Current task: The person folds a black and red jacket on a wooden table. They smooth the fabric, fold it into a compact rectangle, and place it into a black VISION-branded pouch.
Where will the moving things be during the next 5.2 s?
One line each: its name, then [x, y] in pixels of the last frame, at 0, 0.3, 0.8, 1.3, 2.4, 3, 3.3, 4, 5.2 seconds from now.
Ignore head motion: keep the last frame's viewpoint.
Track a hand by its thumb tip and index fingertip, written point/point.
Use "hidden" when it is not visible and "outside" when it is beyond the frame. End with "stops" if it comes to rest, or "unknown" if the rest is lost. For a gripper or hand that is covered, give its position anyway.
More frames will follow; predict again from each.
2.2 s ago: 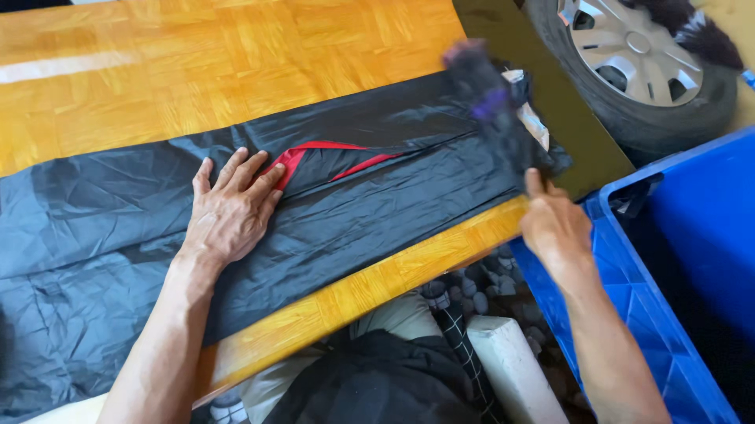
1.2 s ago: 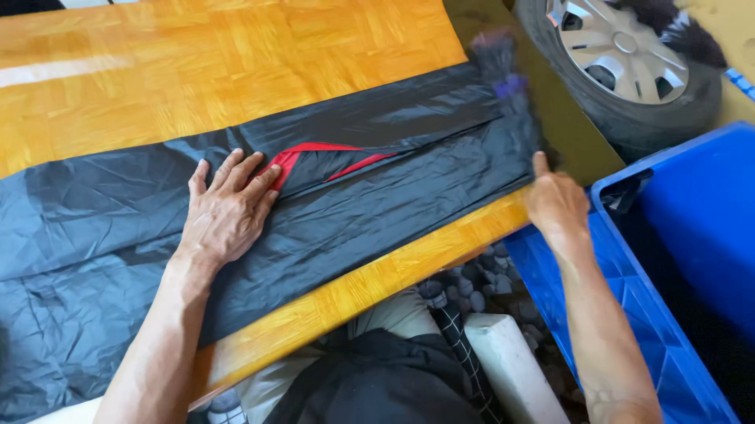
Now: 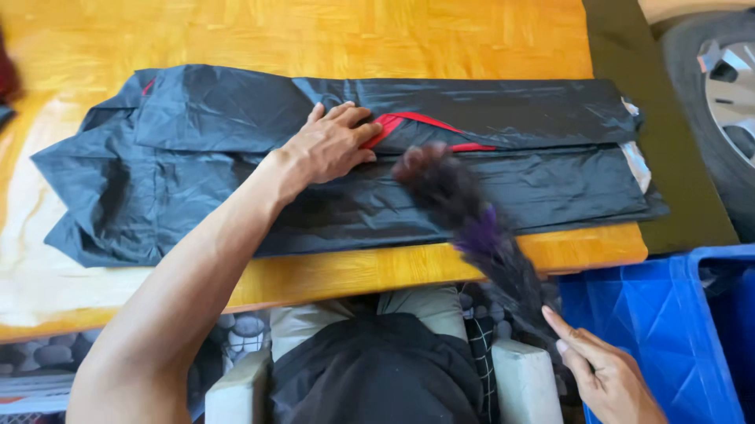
black and red garment: [354, 185] [319, 189] [362, 170] [339, 180] [351, 176] [365, 181] [368, 186] [365, 178] [378, 167]
feather duster with green handle: [490, 247] [437, 241] [352, 234] [431, 207] [544, 189] [629, 130] [629, 125] [701, 175] [610, 254]
left hand: [372, 156]/[380, 127] [367, 152]/[377, 133] [350, 140]/[374, 128] [359, 127]/[371, 118] [358, 125]/[364, 117] [410, 128]/[402, 86] [422, 138]/[423, 119] [467, 146]/[472, 145] [490, 129]/[508, 130]
right hand: [564, 346]/[548, 307] [520, 333]/[500, 295] [451, 311]/[418, 269] [499, 294]/[477, 249] [582, 269]/[567, 230] [641, 236]/[656, 196] [632, 236]/[645, 195] [658, 278]/[688, 247] [612, 348]/[608, 326]

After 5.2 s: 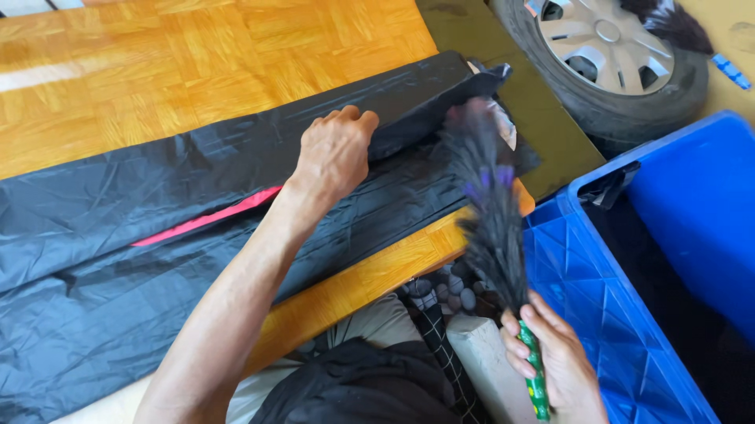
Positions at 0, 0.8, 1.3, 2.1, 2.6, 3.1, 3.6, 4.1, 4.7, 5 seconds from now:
black and red garment: [242, 224] [211, 217] [214, 254] [209, 256] [226, 208] [219, 252] [256, 258] [268, 231] [252, 220] [254, 218]
feather duster with green handle: [495, 224] [485, 203] [357, 239] [560, 129] [200, 284] [507, 137] [556, 90] [527, 71] [521, 78] [521, 78]
left hand: [344, 144]/[360, 140] [286, 189]/[299, 181] [200, 163]/[194, 160] [175, 146]/[187, 141] [178, 128]/[194, 125] [204, 175]/[205, 181] [266, 231]/[250, 197] [260, 201]/[255, 198] [226, 161]/[240, 146] [252, 180]/[244, 163]
right hand: [523, 314]/[515, 292] [520, 295]/[517, 258] [449, 315]/[428, 281] [571, 222]/[573, 194] [335, 320]/[304, 291] [543, 221]/[537, 189] [559, 164]/[574, 137] [535, 144]/[544, 115] [401, 124]/[405, 93] [385, 119]/[391, 93]

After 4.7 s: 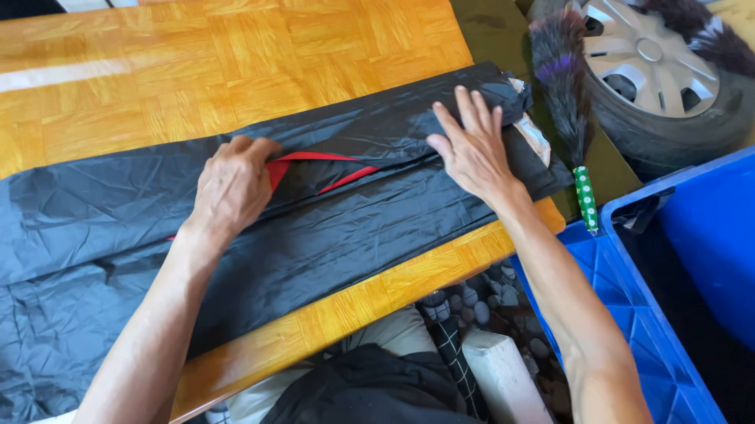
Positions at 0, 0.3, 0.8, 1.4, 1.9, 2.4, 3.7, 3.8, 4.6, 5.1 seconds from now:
black and red garment: [283, 224] [285, 222] [284, 228] [270, 236] [272, 233] [290, 234] [275, 220] [276, 222] [260, 228] [258, 234]
feather duster with green handle: [566, 100] [566, 100] [566, 100] [566, 100] [566, 95] [565, 94] [402, 150] [450, 141] [141, 225] [283, 178]
left hand: [263, 165]/[277, 151] [287, 185]/[280, 168] [290, 198]/[283, 162] [301, 300]/[309, 294] [284, 296]/[303, 277] [247, 199]/[266, 185] [247, 159]/[257, 148] [247, 157]/[255, 147] [79, 223]/[30, 193] [79, 222]/[31, 196]
right hand: [436, 137]/[442, 106] [418, 131]/[426, 105] [438, 178]/[440, 143] [541, 208]/[552, 189] [576, 197]/[588, 174] [575, 195]/[589, 172] [464, 264]/[449, 218] [490, 257]/[481, 214] [251, 336]/[230, 289] [367, 282]/[352, 241]

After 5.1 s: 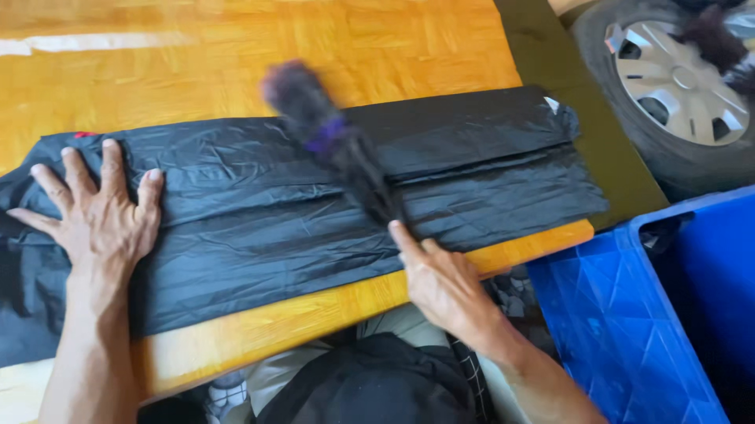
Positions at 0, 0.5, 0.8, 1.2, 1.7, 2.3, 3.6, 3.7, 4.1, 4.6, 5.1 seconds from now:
black and red garment: [307, 206] [307, 203] [315, 201] [327, 201] [310, 221] [315, 203] [324, 203] [322, 200] [325, 198] [309, 189] [316, 192]
feather duster with green handle: [342, 153] [570, 126] [615, 126] [520, 170] [363, 212] [578, 219] [628, 132] [620, 114] [609, 117] stops
left hand: [156, 171]/[111, 143] [161, 171]/[109, 142] [253, 185]/[234, 131] [290, 176]/[311, 152] [275, 137]/[286, 125] [272, 121]/[279, 113] [309, 209]/[299, 170] [302, 209]/[297, 165] [276, 150]/[264, 109] [268, 153]/[243, 114] [242, 150]/[184, 117]
right hand: [409, 260]/[397, 221] [595, 213]/[591, 186] [609, 199]/[629, 174] [555, 296]/[559, 259] [463, 291]/[443, 257] [609, 344]/[611, 309] [638, 211]/[652, 192] [627, 196]/[638, 176] [467, 132]/[481, 98] [434, 115]/[442, 93] [432, 120]/[445, 87]

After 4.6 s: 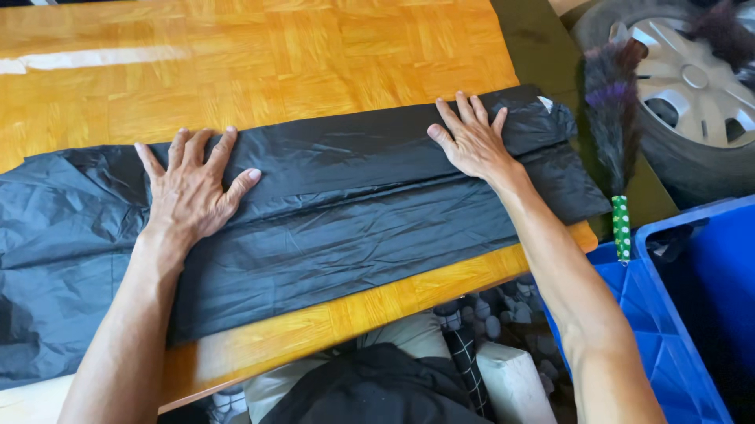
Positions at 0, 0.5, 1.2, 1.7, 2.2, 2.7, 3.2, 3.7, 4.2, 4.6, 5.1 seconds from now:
black and red garment: [301, 206] [308, 209] [292, 218] [299, 213] [316, 222] [323, 204] [320, 208] [294, 214] [291, 217] [280, 220] [270, 221]
left hand: [258, 171]/[234, 131] [231, 169]/[173, 136] [204, 173]/[144, 148] [230, 157]/[201, 109] [314, 180]/[296, 135] [316, 177]/[297, 137] [317, 178]/[298, 138] [261, 163]/[210, 140] [219, 174]/[126, 165] [212, 180]/[110, 155] [214, 180]/[108, 132]
right hand: [429, 127]/[438, 104] [428, 132]/[441, 97] [442, 133]/[454, 97] [436, 135]/[450, 100] [322, 201]/[321, 142] [445, 148]/[458, 110] [429, 143]/[450, 105] [362, 152]/[374, 115] [356, 157]/[372, 115] [356, 160]/[371, 115] [366, 175]/[377, 112]

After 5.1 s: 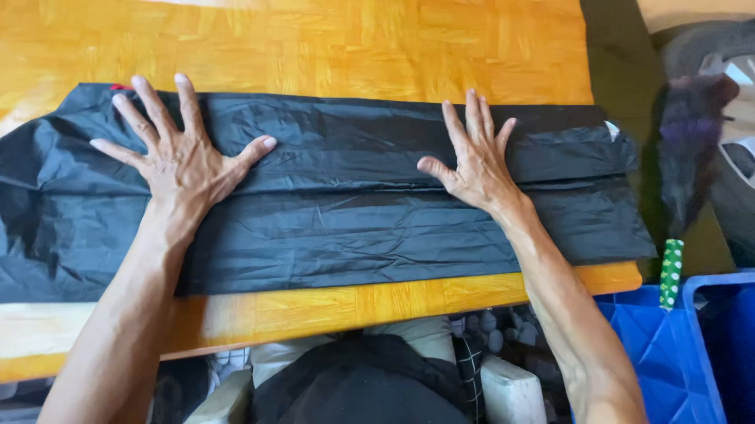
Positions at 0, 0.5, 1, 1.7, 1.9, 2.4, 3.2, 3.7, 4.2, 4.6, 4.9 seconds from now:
black and red garment: [319, 194] [347, 194] [365, 187] [339, 158] [338, 156] [349, 123] [313, 176] [315, 179] [328, 182] [313, 180] [311, 183]
left hand: [272, 142]/[181, 74] [343, 161]/[352, 139] [340, 165]/[355, 142] [347, 141]/[343, 109] [337, 143]/[338, 104] [328, 108]/[332, 93] [354, 198]/[347, 178] [374, 206]/[373, 151] [370, 200]/[357, 140] [313, 182]/[279, 133] [296, 177]/[276, 136]
right hand: [420, 167]/[445, 105] [464, 275]/[448, 265] [476, 214]/[465, 214] [431, 106]/[428, 102] [420, 108]/[423, 100] [473, 118]/[472, 102] [375, 169]/[386, 132] [435, 175]/[456, 137] [531, 169]/[566, 140] [506, 166]/[540, 139] [343, 183]/[351, 139]

